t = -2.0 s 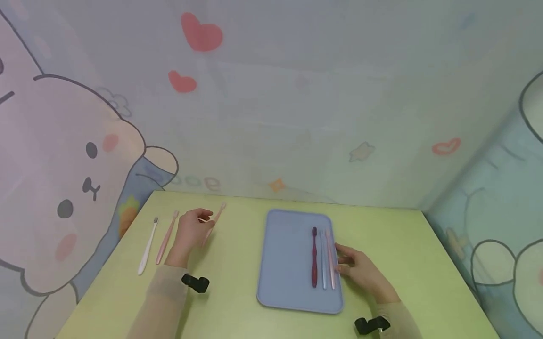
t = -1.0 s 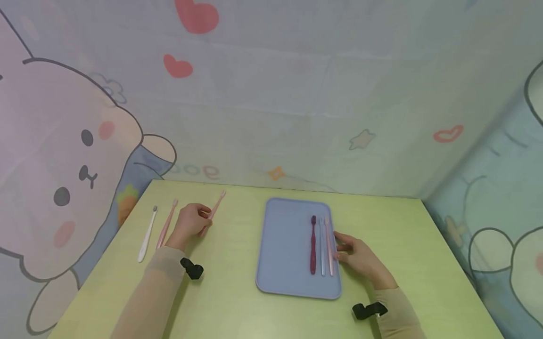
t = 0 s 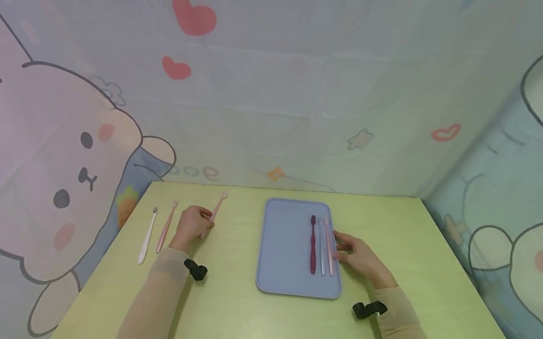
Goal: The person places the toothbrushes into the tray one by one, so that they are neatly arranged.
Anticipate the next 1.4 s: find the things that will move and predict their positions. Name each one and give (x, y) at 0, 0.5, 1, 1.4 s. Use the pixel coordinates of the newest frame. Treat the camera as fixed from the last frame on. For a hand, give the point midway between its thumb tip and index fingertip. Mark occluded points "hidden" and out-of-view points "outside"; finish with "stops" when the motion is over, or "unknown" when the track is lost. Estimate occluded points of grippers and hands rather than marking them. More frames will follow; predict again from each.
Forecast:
pink toothbrush: (214, 215) (215, 214) (226, 207) (235, 209)
left hand: (215, 216) (214, 217) (225, 212) (236, 214)

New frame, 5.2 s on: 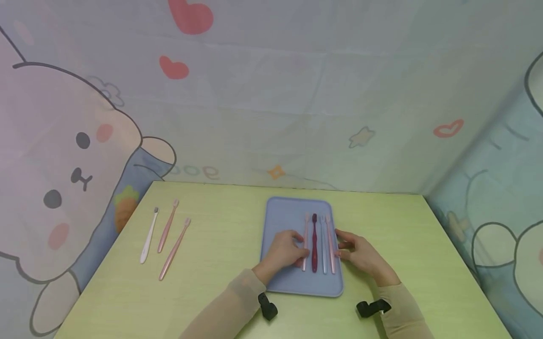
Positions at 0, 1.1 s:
left hand: (302, 242) (270, 228)

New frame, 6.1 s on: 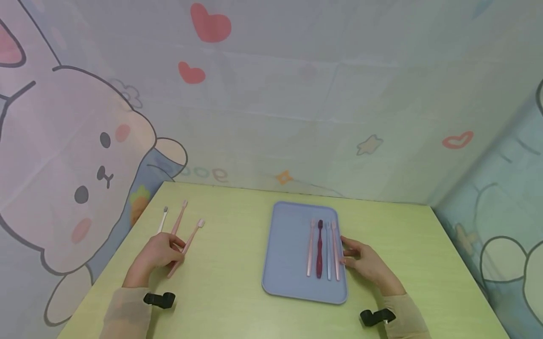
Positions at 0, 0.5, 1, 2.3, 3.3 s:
pink toothbrush: (186, 248) (187, 248) (190, 247) (215, 235) (255, 229)
left hand: (187, 249) (188, 248) (190, 247) (215, 236) (252, 233)

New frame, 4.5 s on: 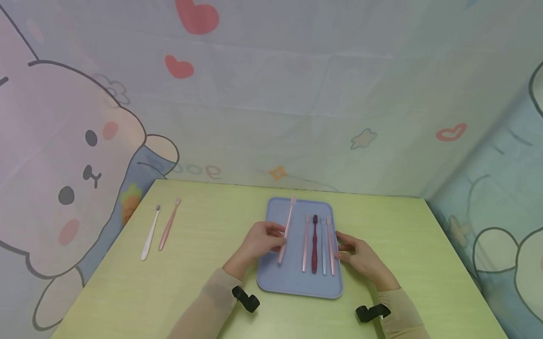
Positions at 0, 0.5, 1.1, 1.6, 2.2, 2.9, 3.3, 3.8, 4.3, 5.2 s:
pink toothbrush: (287, 231) (294, 234) (294, 236) (295, 238) stops
left hand: (284, 232) (290, 234) (290, 237) (291, 239) (292, 241) (292, 240) (292, 241) (292, 242) (292, 239) (263, 220)

